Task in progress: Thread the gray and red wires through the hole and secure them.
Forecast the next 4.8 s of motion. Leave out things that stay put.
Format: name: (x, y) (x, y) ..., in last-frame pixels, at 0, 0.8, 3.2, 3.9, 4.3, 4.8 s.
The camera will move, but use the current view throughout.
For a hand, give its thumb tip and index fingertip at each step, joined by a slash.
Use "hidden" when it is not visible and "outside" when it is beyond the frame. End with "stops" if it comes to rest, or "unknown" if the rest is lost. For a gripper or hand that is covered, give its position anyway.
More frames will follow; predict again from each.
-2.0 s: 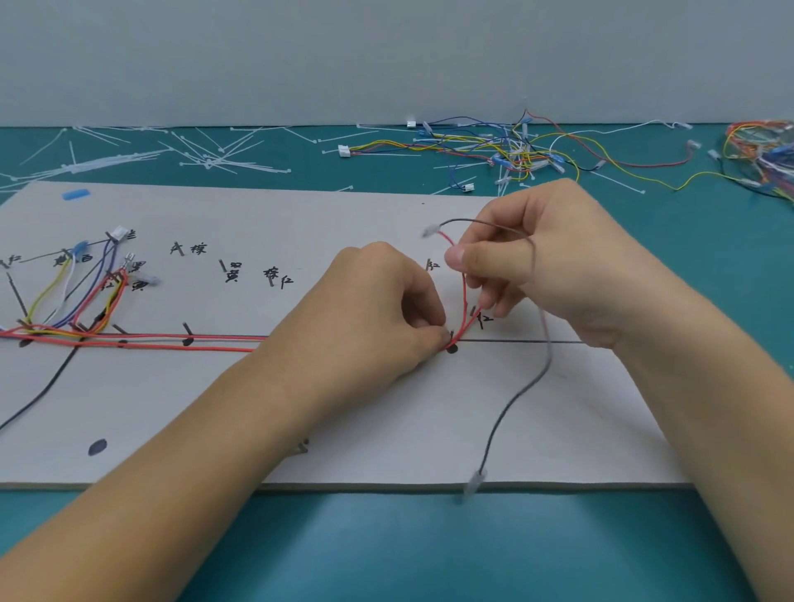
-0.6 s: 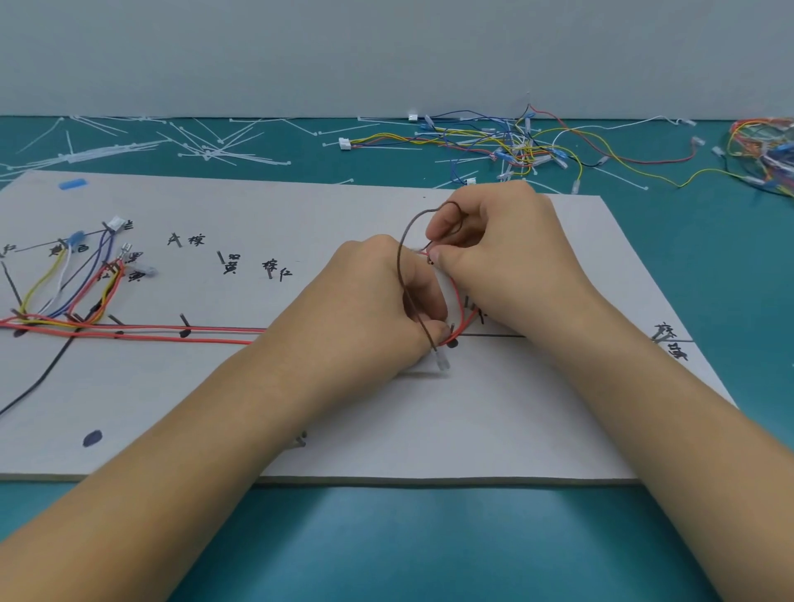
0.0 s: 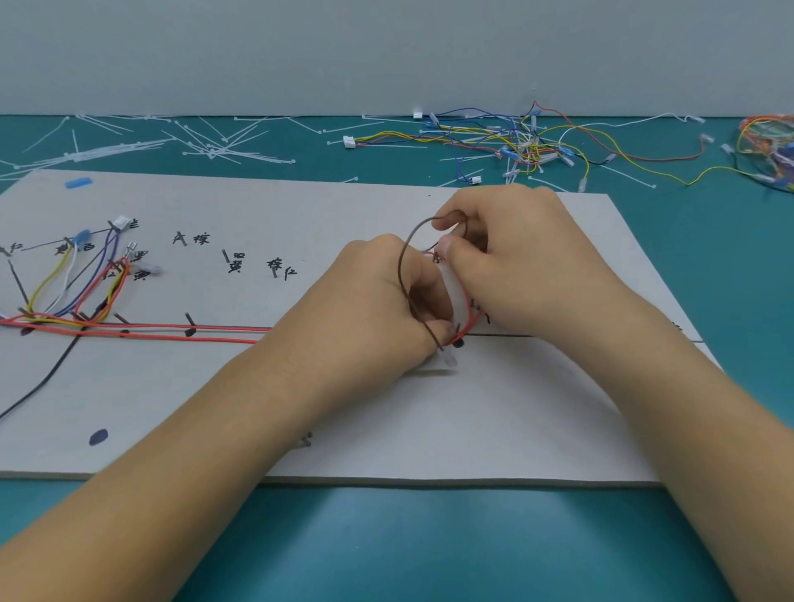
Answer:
short gray-brown wire with clear terminal: (404, 246) (487, 273) hidden (509, 360) (494, 372) (491, 367)
long red wire: (254, 329) (254, 330) hidden (279, 334) (259, 333) (266, 333)
right hand: (450, 236)/(435, 235) (466, 244)/(440, 229) unknown

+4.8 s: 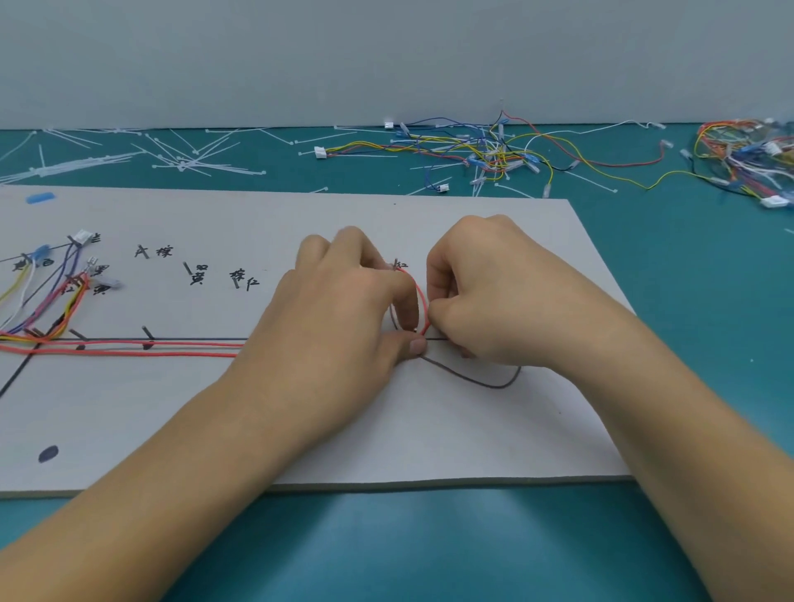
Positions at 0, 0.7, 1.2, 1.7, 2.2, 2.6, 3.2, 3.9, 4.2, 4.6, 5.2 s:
short gray-brown wire with clear terminal: (449, 371) (388, 347) (392, 347) (399, 330) (401, 334) (399, 337) (399, 336) (397, 338) (398, 337) (395, 340) (356, 337)
long red wire: (223, 345) (138, 333) (134, 334) (125, 336) (126, 335) (123, 336) (127, 336) (128, 337) (126, 335) (96, 334) (117, 336)
left hand: (433, 338)/(415, 330) (357, 319)/(327, 326) (358, 317)/(327, 325) (360, 318)/(328, 327) (361, 319)/(328, 329) (360, 318)/(329, 329) (364, 316)/(330, 327) (363, 317)/(331, 325) (364, 318)/(331, 325) (336, 280)/(320, 300) (315, 284)/(327, 284)
right hand: (443, 300)/(440, 307) (441, 357)/(446, 342) (496, 350)/(482, 340) (520, 307)/(493, 288) (532, 324)/(510, 311) (544, 325)/(522, 317) (561, 335)/(516, 316) (558, 346)/(538, 306) (551, 345)/(534, 307) (521, 268)/(492, 271) (359, 299)/(356, 298)

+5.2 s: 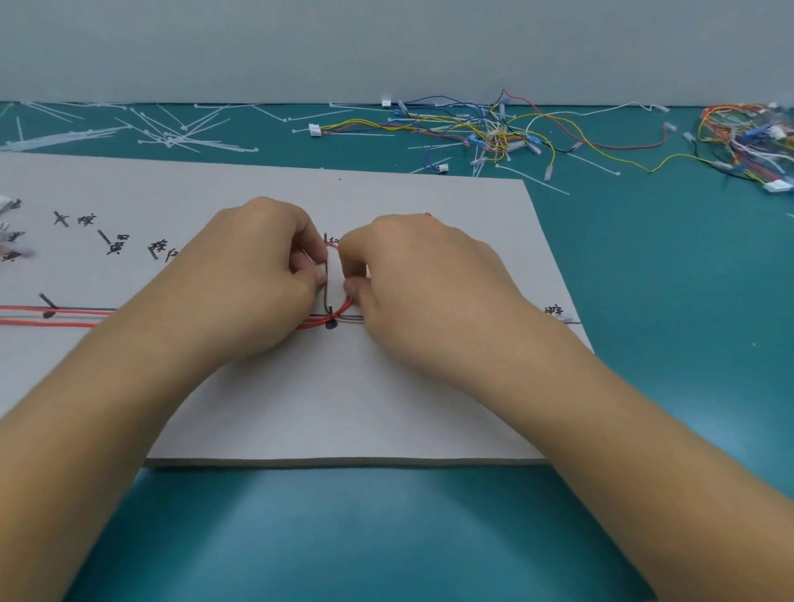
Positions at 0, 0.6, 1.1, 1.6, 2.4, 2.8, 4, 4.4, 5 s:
short gray-brown wire with clear terminal: (352, 319) (697, 299) stops
long red wire: (99, 313) (181, 320) (219, 314) (186, 321) (280, 326) (285, 324) (381, 339) stops
long gray-brown wire with blue connector: hidden hidden hidden outside outside outside outside outside (38, 527)
left hand: (310, 263)/(323, 264) (167, 325)/(162, 292) (209, 298)/(205, 276) (337, 311)/(342, 305) (252, 307)/(247, 311) (228, 319)/(249, 318) (135, 176)/(159, 186) (80, 296)/(88, 267) (72, 430)/(71, 389)
right hand: (356, 279)/(353, 277) (361, 278)/(377, 271) (364, 278)/(368, 266) (483, 279)/(493, 277) (369, 297)/(389, 301) (382, 300)/(393, 305) (423, 264)/(436, 266) stops

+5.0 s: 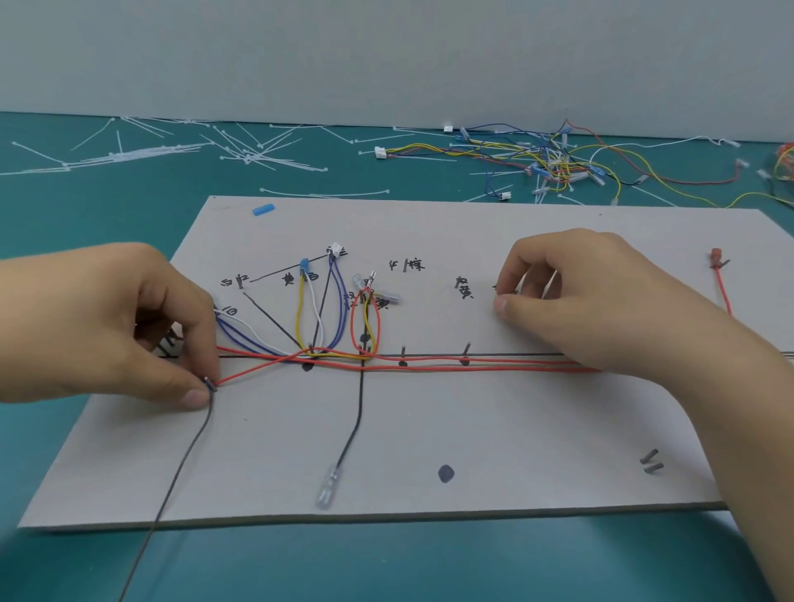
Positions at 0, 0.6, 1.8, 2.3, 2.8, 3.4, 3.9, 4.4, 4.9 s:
long gray-brown wire with blue connector: (156, 521) (183, 518) (255, 508) (321, 495) (522, 441) (553, 399) (539, 406) (534, 418) (533, 422)
left hand: (177, 430)/(171, 390) (211, 432)/(218, 384) (245, 476)/(258, 438) (255, 439)/(276, 414) (528, 412)/(503, 416) (531, 370)/(534, 388) (519, 387)/(523, 405) (517, 403)/(522, 418) (525, 414)/(530, 423)
right hand: (496, 294)/(506, 300) (493, 297)/(502, 303) (504, 292)/(500, 302) (503, 294)/(499, 304) (502, 298)/(499, 306) (547, 353)/(549, 394) (545, 402)/(532, 406) (542, 415)/(529, 419) (540, 418)/(539, 425)

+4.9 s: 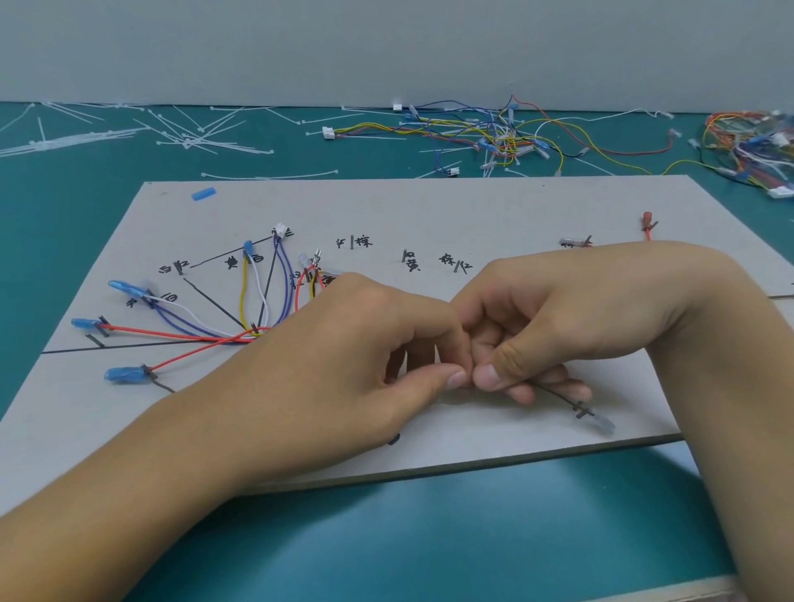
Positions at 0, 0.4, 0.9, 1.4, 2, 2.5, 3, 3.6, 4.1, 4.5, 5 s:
long gray-brown wire with blue connector: (471, 380) (472, 378) (463, 382) (365, 425) stops
left hand: (460, 371)/(465, 380) (457, 373)/(466, 380) (444, 371)/(451, 371) (263, 219)/(270, 223) (290, 244)/(286, 264) (309, 310)/(305, 296) (298, 303)/(299, 265) (304, 312)/(305, 269) (295, 282)/(283, 278) (277, 229)/(258, 242) (300, 274)/(289, 286)
right hand: (480, 377)/(479, 383) (480, 371)/(476, 378) (480, 369)/(476, 374) (452, 366)/(451, 365) (427, 271)/(432, 274) (408, 299)/(415, 309) (409, 315)/(415, 322) (409, 315)/(418, 321) (407, 313)/(416, 318) (405, 315)/(411, 314) (404, 315)/(411, 313)

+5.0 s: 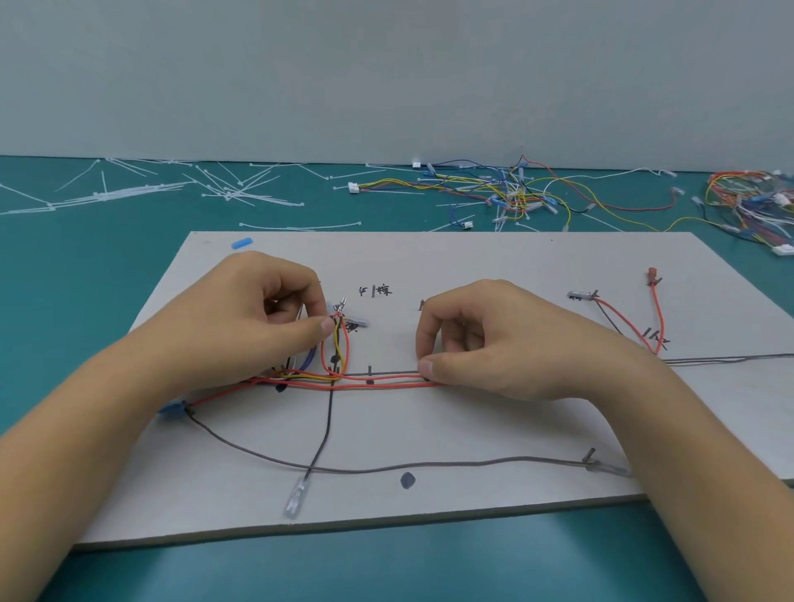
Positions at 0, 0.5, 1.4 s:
left hand: (327, 321)/(317, 333) (328, 325)/(320, 332) (296, 249)/(286, 259)

